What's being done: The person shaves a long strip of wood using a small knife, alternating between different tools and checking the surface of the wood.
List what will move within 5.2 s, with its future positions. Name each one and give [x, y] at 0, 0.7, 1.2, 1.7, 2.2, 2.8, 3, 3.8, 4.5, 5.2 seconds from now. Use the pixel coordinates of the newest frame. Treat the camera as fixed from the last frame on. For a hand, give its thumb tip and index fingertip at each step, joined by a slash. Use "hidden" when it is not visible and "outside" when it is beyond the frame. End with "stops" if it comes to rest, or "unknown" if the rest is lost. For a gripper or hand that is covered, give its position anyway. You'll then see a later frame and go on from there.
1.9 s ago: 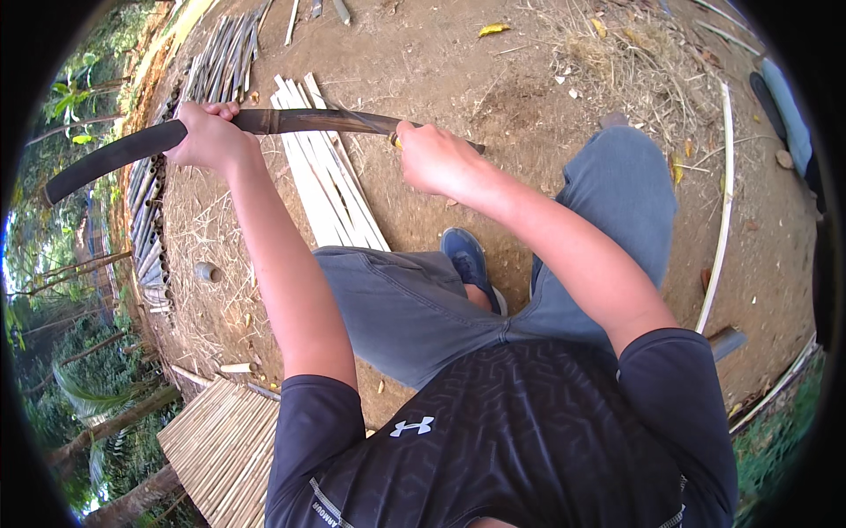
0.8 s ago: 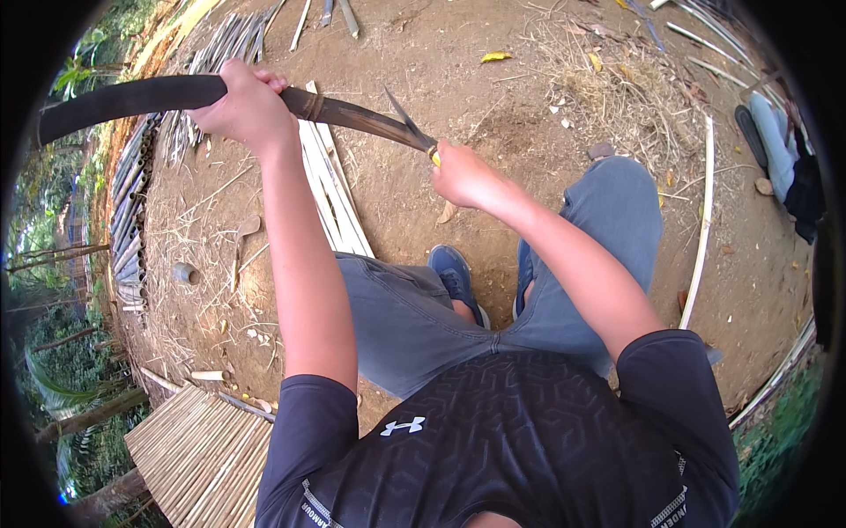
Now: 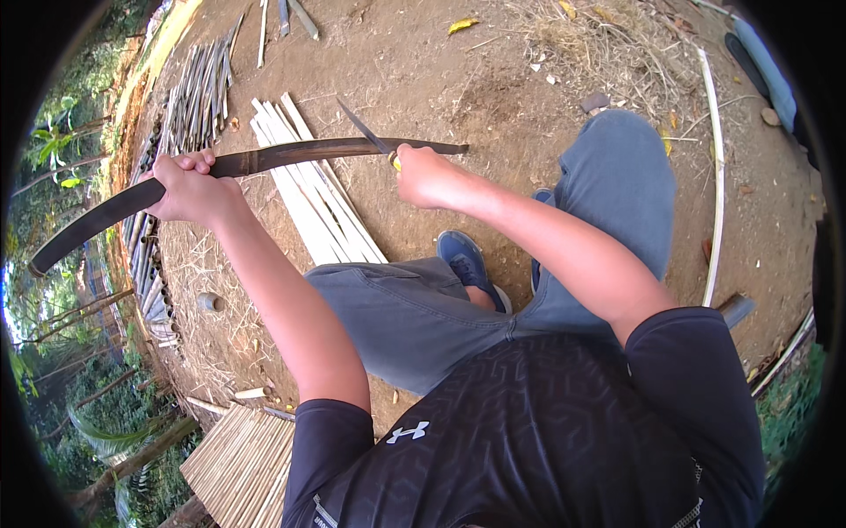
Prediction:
long bamboo strip: [254, 161] [251, 167] [252, 186] [257, 192] [257, 208] [257, 212] [253, 214] [264, 215] [257, 210] [258, 193]
small yellow-handled knife: [379, 144] [399, 144] [384, 157] [403, 162] [416, 163] [434, 158] [432, 158] [388, 187] [364, 189] [352, 178]
left hand: [168, 152]/[157, 171] [167, 162]/[162, 178] [165, 186]/[158, 204] [172, 207]/[173, 219] [179, 223]/[178, 233] [178, 223]/[175, 238] [176, 225]/[172, 240] [181, 234]/[179, 235] [176, 225]/[174, 222] [172, 198]/[174, 199]
right hand: [407, 177]/[412, 165] [423, 179]/[424, 167] [423, 185]/[424, 176] [428, 190]/[427, 182] [438, 187]/[437, 182] [460, 184]/[458, 173] [451, 185]/[450, 175] [432, 208]/[421, 192] [421, 211]/[410, 201] [416, 207]/[409, 195]

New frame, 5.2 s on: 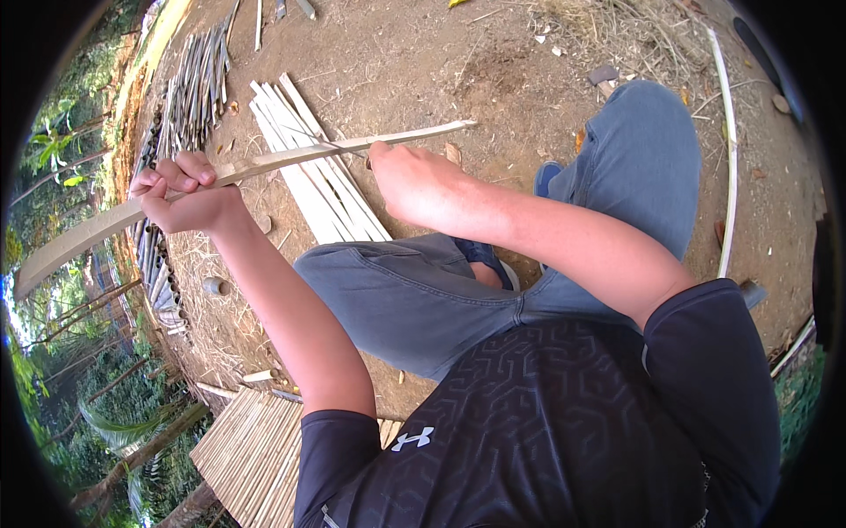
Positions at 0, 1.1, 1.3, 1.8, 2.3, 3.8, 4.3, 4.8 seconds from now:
long bamboo strip: [247, 168] [248, 169] [259, 160] [259, 177] [247, 184] [254, 185] [252, 183] [250, 191]
small yellow-handled knife: [349, 150] [405, 149] [408, 141] [426, 141] [428, 146] [425, 146] [438, 138] [419, 148]
left hand: [160, 179]/[161, 180] [154, 182]/[155, 178] [157, 178]/[159, 173] [163, 203]/[163, 194] [153, 208]/[163, 197] [158, 210]/[169, 214] stops
right hand: [417, 179]/[409, 167] [445, 173]/[439, 162] [451, 170]/[447, 158] [457, 171]/[453, 153] [456, 175]/[454, 155] [445, 173]/[442, 166] [460, 165]/[458, 164] [461, 162]/[462, 162]

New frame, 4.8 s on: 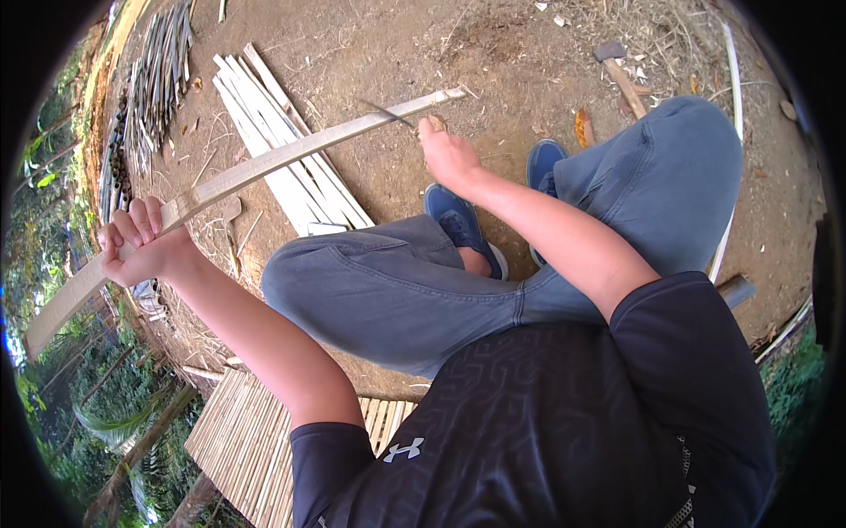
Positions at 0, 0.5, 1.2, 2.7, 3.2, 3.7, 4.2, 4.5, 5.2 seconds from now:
long bamboo strip: [206, 193] [204, 188] [205, 196] [203, 176] [202, 172] [205, 170] [202, 164] [193, 164] [194, 163]
small yellow-handled knife: [402, 120] [436, 113] [447, 116] [364, 127] [355, 130] [377, 123] [401, 116] [382, 122] [377, 127]
left hand: [107, 236]/[118, 239] [107, 233]/[118, 237] [114, 233]/[130, 243] [69, 222]/[93, 228] [84, 218]/[100, 227] [84, 219]/[103, 230] [80, 216]/[100, 227] [74, 208]/[93, 219] [79, 209]/[95, 216]
right hand: [449, 137]/[450, 136] [464, 129]/[464, 129] [471, 141]/[473, 126] [414, 171]/[412, 150] [411, 170]/[402, 146] [412, 172]/[398, 149] [430, 161]/[422, 146] [436, 166]/[430, 146] [429, 166]/[422, 149]

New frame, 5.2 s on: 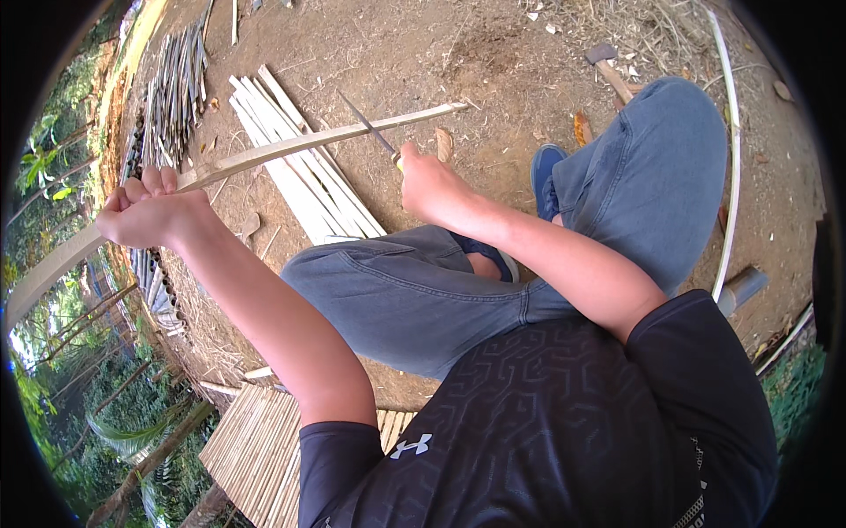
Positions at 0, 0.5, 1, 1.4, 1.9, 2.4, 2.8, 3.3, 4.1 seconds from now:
long bamboo strip: [218, 169] [220, 171] [217, 180] [223, 192] [223, 195] [219, 189] [226, 196] [225, 203] [225, 190]
small yellow-handled knife: [382, 140] [388, 138] [393, 137] [415, 136] [406, 148] [381, 150] [334, 159] [327, 167] [384, 143]
left hand: [113, 201]/[127, 208] [117, 210]/[131, 215] [121, 215]/[131, 222] [126, 224]/[140, 230] [133, 224]/[147, 233] [129, 223]/[141, 226] [138, 231]/[150, 234] [136, 233]/[150, 237] [130, 223]/[143, 226]
right hand: [431, 173]/[425, 158] [434, 173]/[427, 159] [432, 174]/[426, 165] [459, 158]/[456, 150] [441, 181]/[437, 161] [409, 179]/[413, 165] [382, 188]/[377, 172] [387, 191]/[382, 175] [416, 166]/[413, 157]

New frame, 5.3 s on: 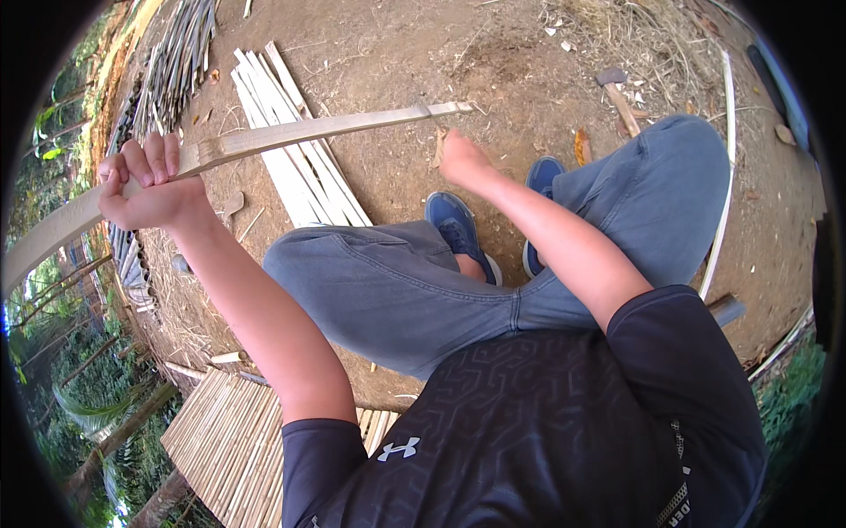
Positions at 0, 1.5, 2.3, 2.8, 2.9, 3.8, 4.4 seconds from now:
long bamboo strip: [221, 149] [226, 167] [227, 158] [225, 161] [228, 158] [228, 155] [224, 163]
small yellow-handled knife: [435, 120] [450, 113] [405, 117] [371, 124] [379, 125] [355, 133] [382, 123]
left hand: [114, 170]/[127, 176] [127, 190]/[140, 196] [118, 187]/[128, 176] [122, 188]/[129, 178] [123, 188]/[129, 179] [121, 183]/[128, 175] [124, 192]/[130, 184]
right hand: [461, 155]/[462, 148] [471, 144]/[474, 130] [450, 144]/[444, 133] [423, 140]/[416, 134] [421, 141]/[415, 135] [415, 153]/[414, 146] [422, 137]/[421, 131]

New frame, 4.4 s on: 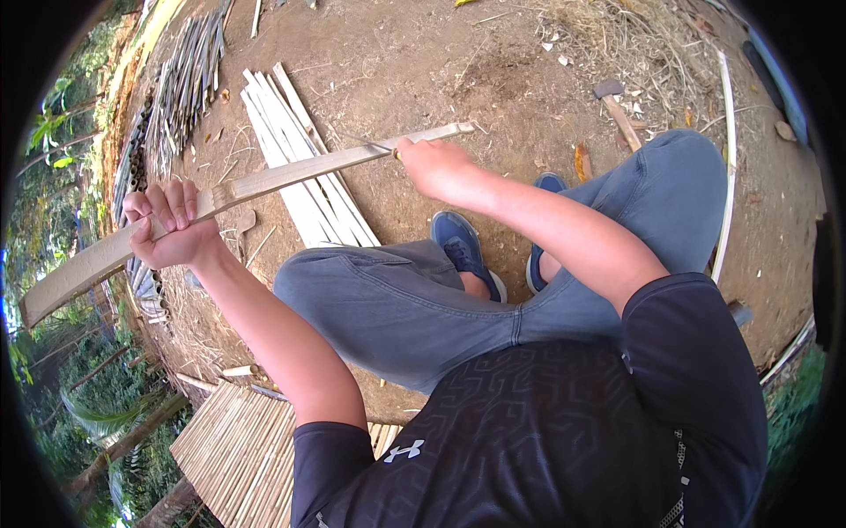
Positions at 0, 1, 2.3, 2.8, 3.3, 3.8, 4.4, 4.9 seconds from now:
long bamboo strip: [234, 191] [240, 189] [248, 190] [243, 182] [238, 185] [234, 166] [234, 197] [244, 197]
small yellow-handled knife: [383, 148] [430, 141] [457, 131] [470, 129] [462, 131] [483, 96] [497, 127] [472, 138]
left hand: [142, 216]/[147, 209] [143, 220]/[146, 211] [145, 226]/[147, 217] [140, 217]/[139, 198] [141, 218]/[138, 198] [121, 182]/[139, 147] [150, 248]/[182, 204] [152, 250]/[185, 209]
right hand: [422, 161]/[421, 155] [460, 156]/[459, 151] [470, 144]/[470, 146] [490, 143]/[487, 139] [492, 140]/[492, 139] [512, 121]/[510, 110] [516, 151]/[518, 143] [475, 149]/[483, 139]

